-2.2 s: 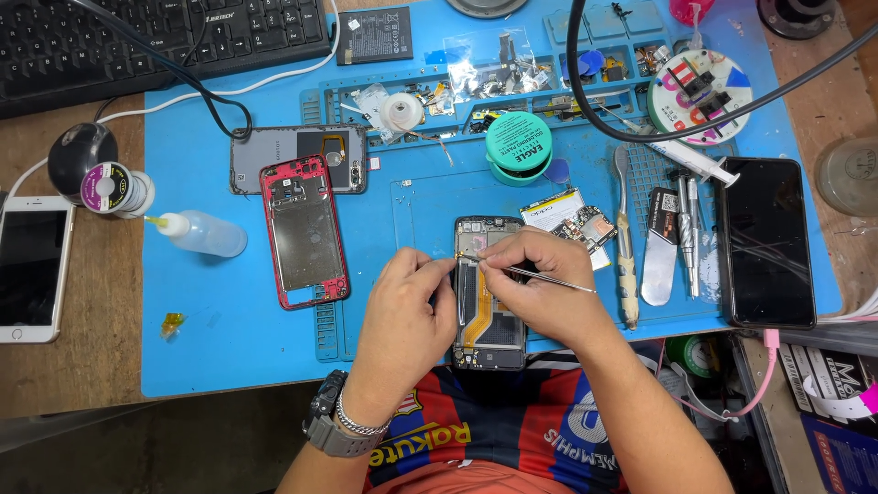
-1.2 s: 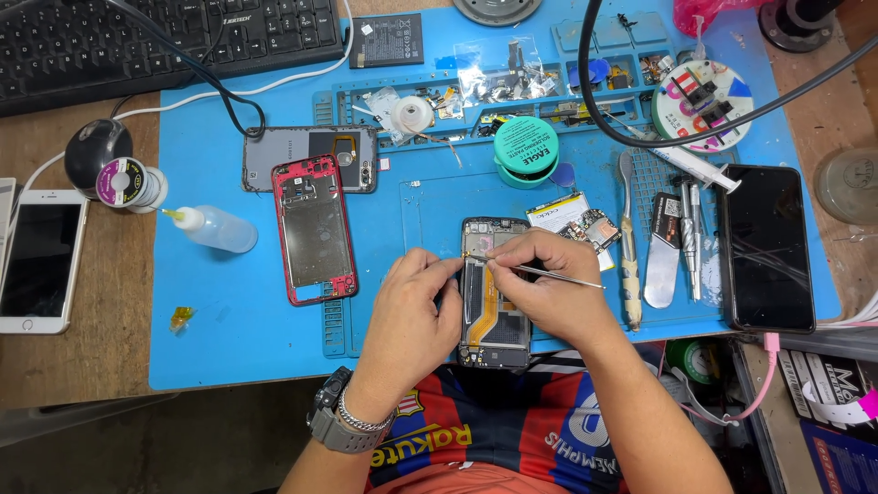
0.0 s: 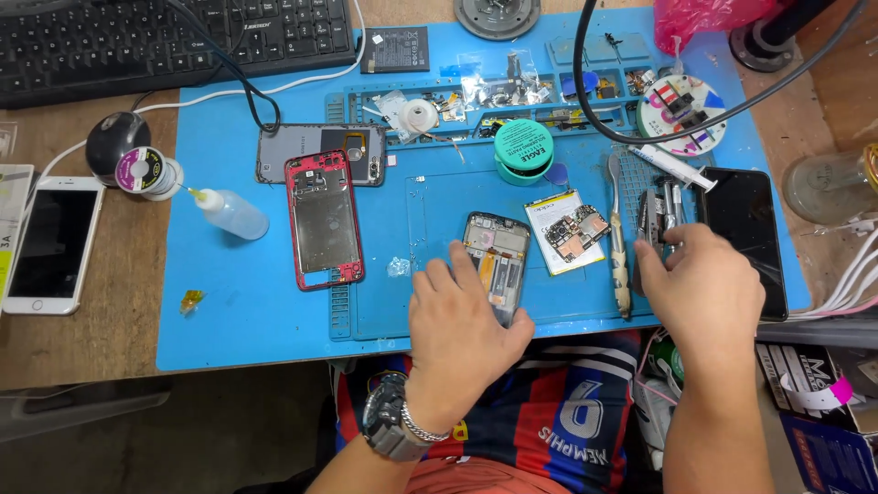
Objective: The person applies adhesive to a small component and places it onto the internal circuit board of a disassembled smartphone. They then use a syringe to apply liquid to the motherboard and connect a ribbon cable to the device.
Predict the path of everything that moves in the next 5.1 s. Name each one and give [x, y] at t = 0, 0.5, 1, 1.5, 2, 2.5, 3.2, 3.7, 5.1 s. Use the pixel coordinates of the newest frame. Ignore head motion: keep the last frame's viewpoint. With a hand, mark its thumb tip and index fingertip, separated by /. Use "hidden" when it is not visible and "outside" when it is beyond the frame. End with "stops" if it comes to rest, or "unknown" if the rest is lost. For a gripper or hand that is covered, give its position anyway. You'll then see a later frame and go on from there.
opened phone chassis with orange ribbon cable: [492, 268] [466, 307] [484, 362] [479, 373] [486, 378] [486, 379] [482, 377] [477, 385] [469, 381]
small motherboard with copper shields: [578, 232] [572, 233] [567, 299] [504, 331] [509, 339] [509, 341] [504, 339] [499, 348] [482, 335]
metal tweezers: [650, 220] [646, 231] [642, 246] stops
left hand: [523, 310]/[454, 243] [497, 353]/[450, 276] [471, 364]/[475, 336] [473, 370]/[483, 336] [473, 377]/[490, 342] [477, 374]/[492, 346] [473, 370]/[490, 339] [478, 351]/[488, 349] [455, 334]/[469, 338]
right hand: [641, 245]/[663, 241] [591, 241]/[590, 235] [589, 317]/[593, 302] [532, 337]/[529, 331] [537, 348]/[534, 346] [539, 351]/[537, 350] [529, 349]/[526, 347] [518, 351]/[543, 341] [527, 351]/[526, 357]

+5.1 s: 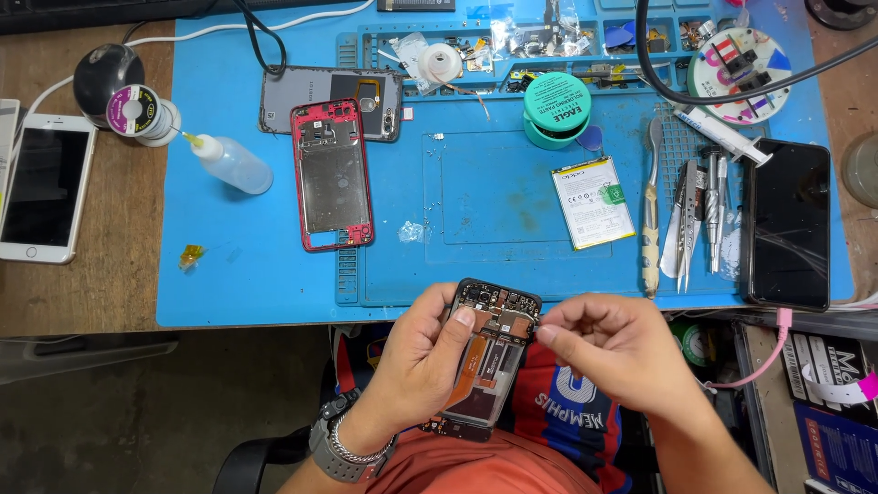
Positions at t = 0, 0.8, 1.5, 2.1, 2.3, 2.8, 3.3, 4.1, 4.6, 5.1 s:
opened phone chassis with orange ribbon cable: [483, 360] [476, 368] [485, 364] [491, 371] [496, 373] [495, 376] [482, 350] [507, 277] stops
small motherboard with copper shields: [497, 310] [488, 302] [496, 306] [505, 324] [509, 326] [508, 328] [481, 293] [506, 225] stops
silver precision screwdriver with black cap: [712, 209] [712, 209] [712, 209] [712, 209] [712, 209] [712, 209] [712, 209] [712, 209] [712, 209] [707, 191]
left hand: [470, 310]/[485, 314] [457, 299]/[471, 305] [467, 309]/[486, 302] [481, 336]/[495, 324] [487, 333]/[490, 340] [491, 339]/[486, 345] [469, 300]/[468, 314] [532, 314]/[509, 249] [554, 299]/[524, 228] [554, 297]/[527, 230]
right hand: [544, 329]/[543, 336] [549, 330]/[538, 292] [522, 314]/[541, 327] [528, 332]/[516, 329] [528, 336]/[535, 348] [527, 335]/[533, 346] [507, 351]/[507, 352] [517, 334]/[504, 339] [538, 345]/[537, 368] [711, 208]/[720, 204]

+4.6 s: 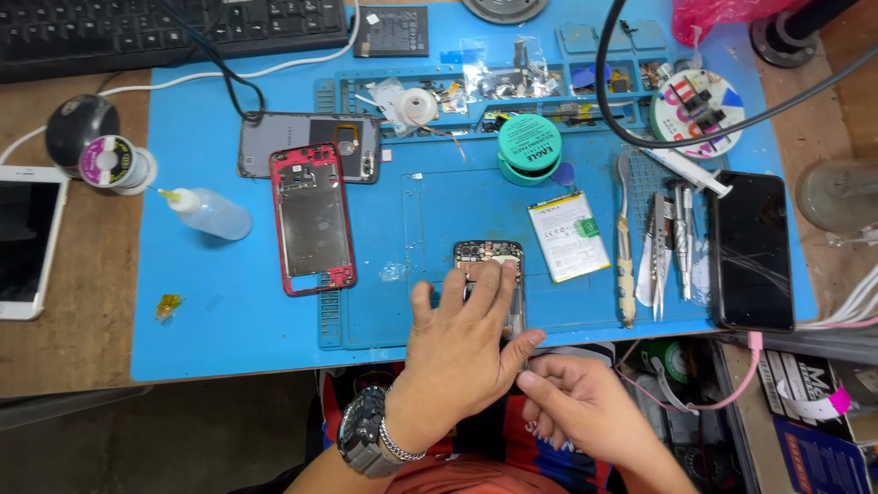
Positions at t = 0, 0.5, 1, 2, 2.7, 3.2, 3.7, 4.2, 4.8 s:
silver precision screwdriver with black cap: [680, 239] [681, 220] [660, 220] [583, 197] [580, 207] [579, 208] [580, 209] [580, 211] [595, 212]
right hand: [527, 377]/[527, 400] [685, 237]/[693, 231] [626, 237]/[678, 205] [573, 195]/[631, 154] [576, 202]/[627, 167] [577, 204]/[628, 167] [577, 203]/[626, 168] [578, 210]/[628, 172] [593, 211]/[648, 172]

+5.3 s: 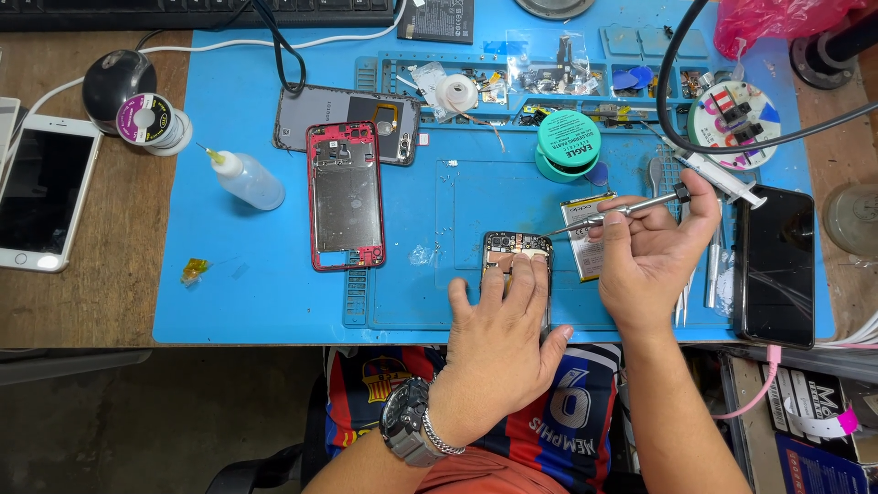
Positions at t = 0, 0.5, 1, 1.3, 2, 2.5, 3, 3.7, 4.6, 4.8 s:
red phone midframe: [346, 196] [346, 196] [346, 196] [346, 196] [344, 198] [346, 240] [339, 250] [513, 301] [520, 302] [510, 296]
silver precision screwdriver with black cap: [623, 213] [620, 215] [624, 215] [628, 214] [633, 212] [637, 213] [638, 214] [652, 209] stops
left hand: [569, 329]/[539, 255] [570, 328]/[538, 255] [569, 329]/[538, 255] [572, 328]/[539, 258] [388, 224]/[363, 225] [319, 268]/[316, 276] [375, 288]/[303, 271] [545, 358]/[475, 333] [561, 350]/[491, 286] [546, 349]/[478, 282]
right hand: [616, 212]/[676, 177] [611, 216]/[675, 180] [615, 216]/[682, 180] [624, 214]/[690, 182] [631, 208]/[700, 177] [636, 212]/[702, 181] [637, 211]/[703, 180] [656, 208]/[727, 184] stops

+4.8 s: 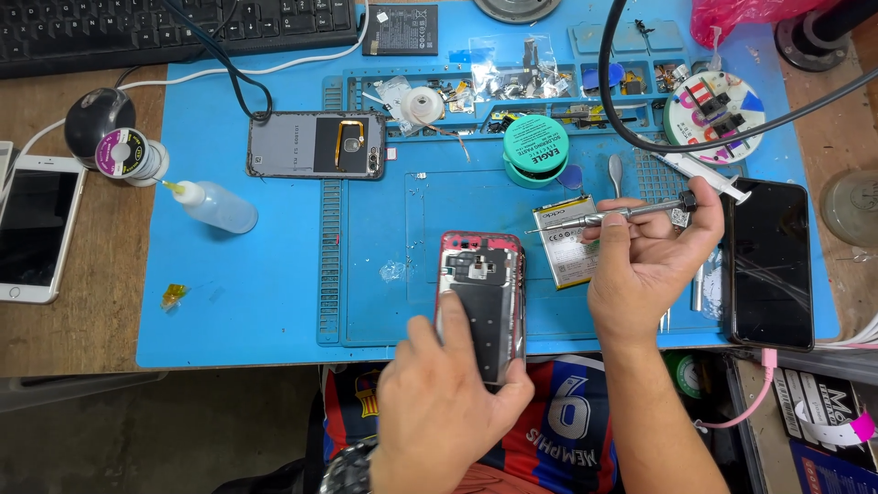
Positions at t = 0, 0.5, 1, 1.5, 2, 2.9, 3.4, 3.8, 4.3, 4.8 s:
opened phone chassis with orange ribbon cable: [520, 313] [520, 313] [520, 313] [520, 313] [520, 313] [520, 313] [520, 313] [520, 313] [488, 327] [498, 372]
small motherboard with copper shields: [492, 263] [492, 263] [492, 263] [492, 263] [492, 263] [492, 263] [492, 263] [492, 263] [489, 266] [513, 306]
red phone midframe: [477, 309] [310, 286] stops
silver precision screwdriver with black cap: [617, 214] [597, 215] [589, 214] [589, 215] [525, 249] [526, 223] [522, 226] [631, 228] [648, 230] [643, 252]
left hand: [515, 362]/[442, 296] [348, 329]/[272, 294] [484, 364]/[446, 303] [544, 348]/[506, 271] [545, 346]/[502, 268] [542, 346]/[503, 270] [540, 343]/[504, 271] [529, 364]/[497, 287] [538, 397]/[468, 309] [525, 470]/[433, 344]
right hand: [619, 214]/[688, 182] [585, 218]/[650, 177] [581, 217]/[642, 176] [579, 218]/[639, 176] [539, 253]/[548, 233] [528, 231]/[532, 199] [521, 234]/[517, 200] [619, 240]/[660, 175] [644, 242]/[659, 213] [513, 382]/[504, 365]

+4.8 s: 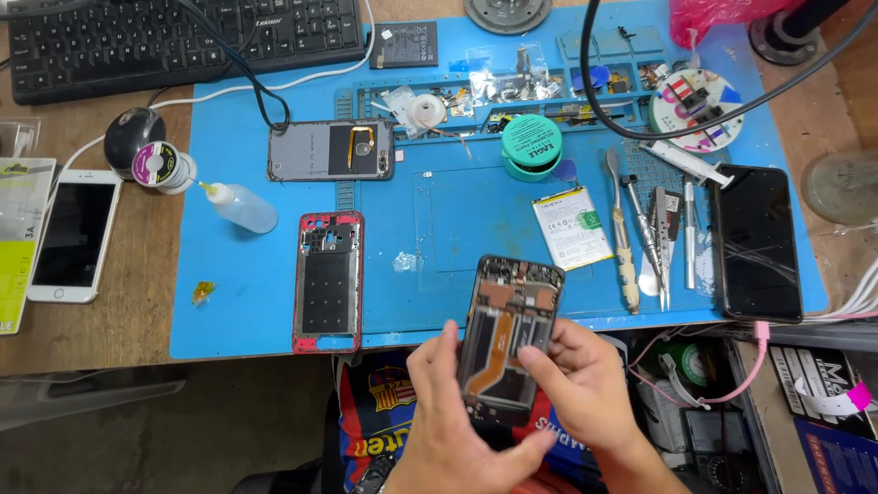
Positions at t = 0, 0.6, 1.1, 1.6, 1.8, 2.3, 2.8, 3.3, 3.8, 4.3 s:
opened phone chassis with orange ribbon cable: [509, 343] [492, 396] [482, 395] [492, 398] [492, 399] [460, 386] [453, 366] [443, 340] [446, 338] [445, 318]
small motherboard with copper shields: [520, 285] [497, 366] [490, 366] [500, 385] [501, 385] [460, 343] [440, 307] [420, 299] [427, 296] [422, 280]
left hand: [538, 423]/[448, 319] [476, 386]/[477, 371] [477, 386]/[470, 359] [483, 397]/[475, 384] [490, 400]/[479, 383] [464, 354]/[461, 340] [446, 353]/[441, 315] [433, 351]/[418, 302] [436, 349]/[428, 303] [418, 333]/[420, 289]
right hand: [524, 352]/[514, 338] [514, 414]/[503, 390] [509, 398]/[503, 373] [511, 398]/[509, 390] [513, 396]/[514, 393] [497, 372]/[487, 355] [611, 209]/[611, 213] [484, 363]/[499, 339] [503, 327]/[504, 340] [494, 398]/[496, 376]

